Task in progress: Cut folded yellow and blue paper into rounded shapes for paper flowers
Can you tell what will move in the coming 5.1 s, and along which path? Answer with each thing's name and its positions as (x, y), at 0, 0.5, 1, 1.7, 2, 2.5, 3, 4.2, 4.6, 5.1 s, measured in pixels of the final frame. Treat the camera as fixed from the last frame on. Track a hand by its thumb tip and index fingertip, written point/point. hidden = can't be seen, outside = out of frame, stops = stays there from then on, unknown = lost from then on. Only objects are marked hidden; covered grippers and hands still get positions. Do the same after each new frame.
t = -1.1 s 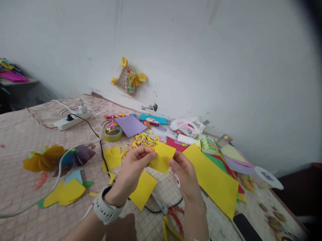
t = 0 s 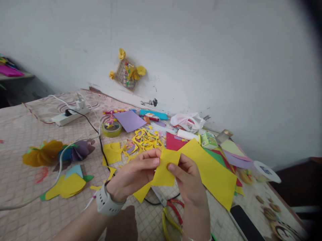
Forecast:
small folded yellow paper: (166, 167) (165, 168) (176, 161) (175, 159) (175, 159) (177, 158) (178, 159) (171, 167) (174, 163) (174, 180)
left hand: (161, 159)/(161, 161) (160, 156)/(160, 158) (168, 162)/(165, 166) (170, 161)/(162, 167) (170, 161)/(162, 167) (169, 167)/(164, 170) (171, 170)/(163, 172) (167, 163)/(159, 166) (171, 170)/(163, 174) (179, 193)/(173, 192)

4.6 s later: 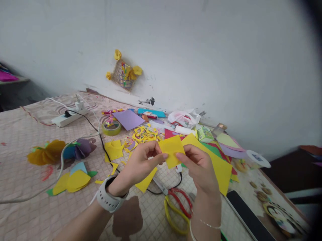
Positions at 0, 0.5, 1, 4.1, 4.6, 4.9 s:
small folded yellow paper: (172, 151) (172, 166) (172, 171) (135, 135) stops
left hand: (170, 156)/(163, 160) (177, 176)/(172, 176) (182, 181)/(176, 181) (143, 139)/(142, 142) stops
right hand: (175, 153)/(177, 155) (175, 161)/(176, 163) (172, 167)/(172, 172) unknown

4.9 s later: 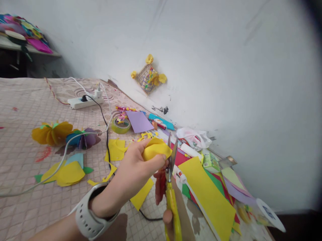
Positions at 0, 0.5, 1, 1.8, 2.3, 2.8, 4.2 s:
small folded yellow paper: (157, 150) (157, 150) (157, 150) (166, 160) (176, 180) (178, 178) (138, 130)
scissors with red and yellow handles: hidden (169, 182) (170, 181) (206, 180) (215, 189) (217, 184) (155, 187)
left hand: (166, 158)/(164, 162) (166, 157)/(165, 161) (167, 157)/(164, 161) (175, 170)/(173, 172) (181, 191)/(174, 193) (180, 182)/(175, 184) (148, 133)/(146, 140)

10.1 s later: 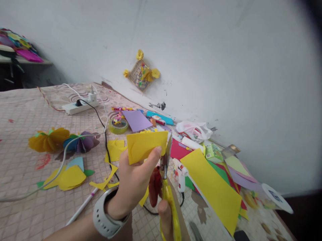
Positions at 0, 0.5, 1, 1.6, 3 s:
small folded yellow paper: (146, 145) (146, 145) (146, 143) (146, 141) (143, 138)
left hand: (157, 146)/(157, 155) (158, 146)/(159, 151) (158, 146)/(157, 153) (157, 144)/(158, 148) (155, 142)/(154, 143)

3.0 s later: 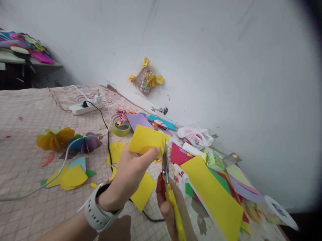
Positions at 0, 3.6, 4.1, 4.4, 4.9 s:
small folded yellow paper: (148, 141) (155, 148) stops
left hand: (160, 146)/(159, 147) (166, 157)/(164, 156) (167, 158)/(165, 156) (167, 158)/(164, 156) (167, 157)/(166, 158)
right hand: (162, 209)/(153, 191) (174, 226)/(152, 188) (174, 233)/(154, 188) unknown

